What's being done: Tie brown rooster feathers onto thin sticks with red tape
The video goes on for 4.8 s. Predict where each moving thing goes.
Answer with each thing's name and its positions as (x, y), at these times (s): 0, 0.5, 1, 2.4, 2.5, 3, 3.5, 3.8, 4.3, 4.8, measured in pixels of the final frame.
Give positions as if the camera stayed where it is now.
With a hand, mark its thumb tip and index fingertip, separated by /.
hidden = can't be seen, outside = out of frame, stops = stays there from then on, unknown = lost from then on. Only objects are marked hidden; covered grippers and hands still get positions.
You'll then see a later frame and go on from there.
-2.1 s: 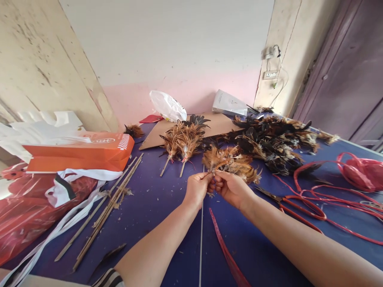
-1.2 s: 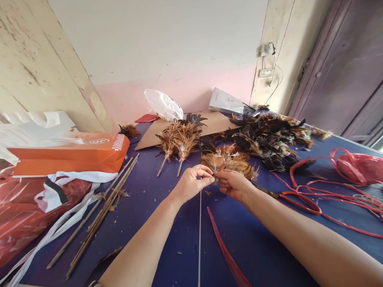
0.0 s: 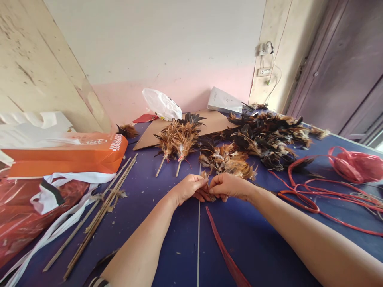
small brown feather tuft with red tie: (206, 187) (206, 185) (205, 184) (201, 183) (201, 183) (201, 183) (200, 181) (201, 181) (206, 184) (204, 184)
left hand: (211, 179)/(210, 190) (215, 190)/(213, 193) (214, 195)/(212, 195) (208, 196)/(206, 196) (209, 196)/(206, 196) (208, 195)/(205, 195) (207, 196)/(204, 193) (207, 197)/(205, 197) (205, 192)/(207, 197) (201, 188)/(202, 191)
right hand: (212, 192)/(212, 194) (210, 180)/(216, 186) (213, 177)/(211, 177) (212, 190)/(204, 185) (212, 190)/(208, 191) (211, 189)/(209, 192) (211, 194)/(209, 196) (214, 189)/(205, 184) (209, 191)/(206, 190) (209, 189)/(204, 190)

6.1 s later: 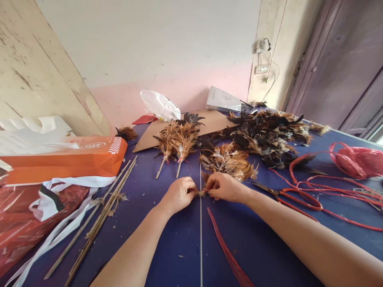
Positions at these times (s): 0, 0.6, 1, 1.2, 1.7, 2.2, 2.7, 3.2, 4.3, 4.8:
small brown feather tuft with red tie: (203, 190) (201, 190) (201, 189) (201, 189) (201, 188) (202, 185) (202, 184) (201, 182) (199, 167) (187, 162)
left hand: (197, 191)/(196, 196) (196, 191)/(195, 195) (198, 191)/(194, 195) (197, 191)/(193, 196) (193, 189)/(192, 195) (194, 189)/(191, 195) (194, 190)/(191, 195) (191, 192)/(187, 199) (193, 181)/(192, 182) (185, 173)/(184, 173)
right hand: (212, 193)/(209, 191) (209, 194)/(208, 191) (208, 191)/(207, 191) (209, 191)/(206, 193) (210, 193)/(206, 191) (210, 187)/(208, 189) (211, 187)/(208, 189) (211, 185)/(210, 187) (225, 156)/(224, 157) (223, 160)/(222, 160)

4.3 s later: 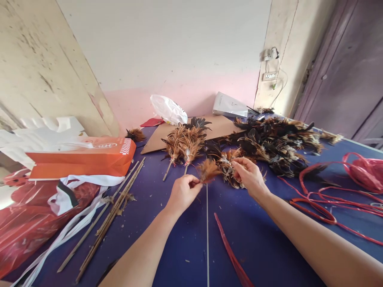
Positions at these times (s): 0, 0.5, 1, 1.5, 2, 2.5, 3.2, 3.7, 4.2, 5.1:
small brown feather tuft with red tie: (207, 171) (194, 166) (191, 163) (197, 172) (197, 172) (197, 172) (197, 172) (206, 168) (195, 168) (187, 164)
bunch of feathered sticks: (186, 143) (186, 143) (186, 143) (186, 142) (185, 141) (167, 130) (162, 137) stops
left hand: (201, 185)/(200, 186) (193, 177)/(192, 176) (192, 173)/(190, 175) (182, 170)/(178, 166) (174, 166)/(173, 165) (160, 154)/(161, 153) (163, 159)/(156, 156) (216, 173)/(219, 173) (201, 181)/(204, 178) (187, 170)/(188, 168)
right hand: (233, 162)/(232, 162) (231, 165)/(230, 165) (233, 165)/(230, 165) (233, 164)/(231, 164) (230, 167)/(229, 167) (229, 167)/(227, 167) (231, 163)/(229, 163) (249, 160)/(249, 163) (250, 171)/(239, 163) (250, 164)/(243, 162)

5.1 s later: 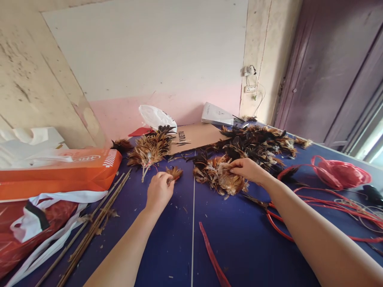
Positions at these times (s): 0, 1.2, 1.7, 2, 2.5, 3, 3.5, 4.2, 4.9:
bunch of golden-brown rooster feathers: (223, 172) (201, 174) (203, 175) (202, 176) (202, 176) (203, 176) (204, 177) (208, 177) (191, 174)
left hand: (174, 180)/(174, 179) (205, 183)/(207, 186) (206, 184)/(211, 186) (206, 185)/(209, 185) (206, 186)/(207, 186) (206, 186)/(206, 185) (205, 185)/(204, 185) (213, 191)/(215, 196) (199, 181)/(201, 181)
right hand: (232, 171)/(227, 169) (215, 172)/(213, 169) (207, 182)/(207, 183) (208, 183)/(207, 183) (206, 182)/(207, 184) (207, 183)/(206, 183) (206, 182)/(208, 186) (213, 179)/(209, 177) (212, 176)/(210, 176)

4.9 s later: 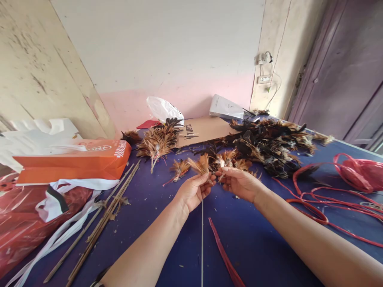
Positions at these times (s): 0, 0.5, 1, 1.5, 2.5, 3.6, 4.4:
right hand: (224, 170)/(221, 170) (216, 174)/(214, 178) (217, 173)/(216, 175) (212, 182)/(216, 191) (211, 183)/(214, 186) (215, 180)/(212, 181) (215, 177)/(213, 181)

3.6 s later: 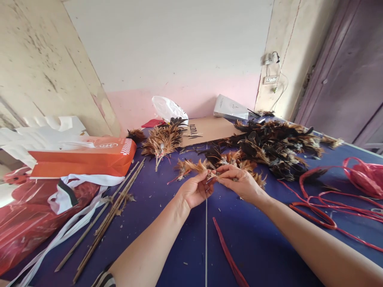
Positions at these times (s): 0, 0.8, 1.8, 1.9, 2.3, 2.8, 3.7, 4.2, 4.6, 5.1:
bunch of golden-brown rooster feathers: (202, 168) (207, 160) (210, 170) (210, 169) (210, 169) (212, 171) (215, 171) (220, 169) (225, 170) (209, 170)
left hand: (208, 172)/(210, 172) (216, 173)/(218, 170) (220, 178)/(222, 178) (220, 177)/(222, 178) (220, 177)/(222, 179) (223, 182)/(224, 182) (222, 184)/(222, 187) (227, 188)/(226, 191) (228, 190)/(228, 191) (217, 181)/(216, 181)
right hand: (220, 180)/(217, 181) (220, 177)/(217, 181) (222, 174)/(219, 175) (222, 175)/(218, 176) (220, 176)/(217, 182) (224, 180)/(220, 175) (222, 179)/(220, 179) (221, 182)/(218, 181) (221, 180)/(226, 184) (223, 186)/(225, 184)

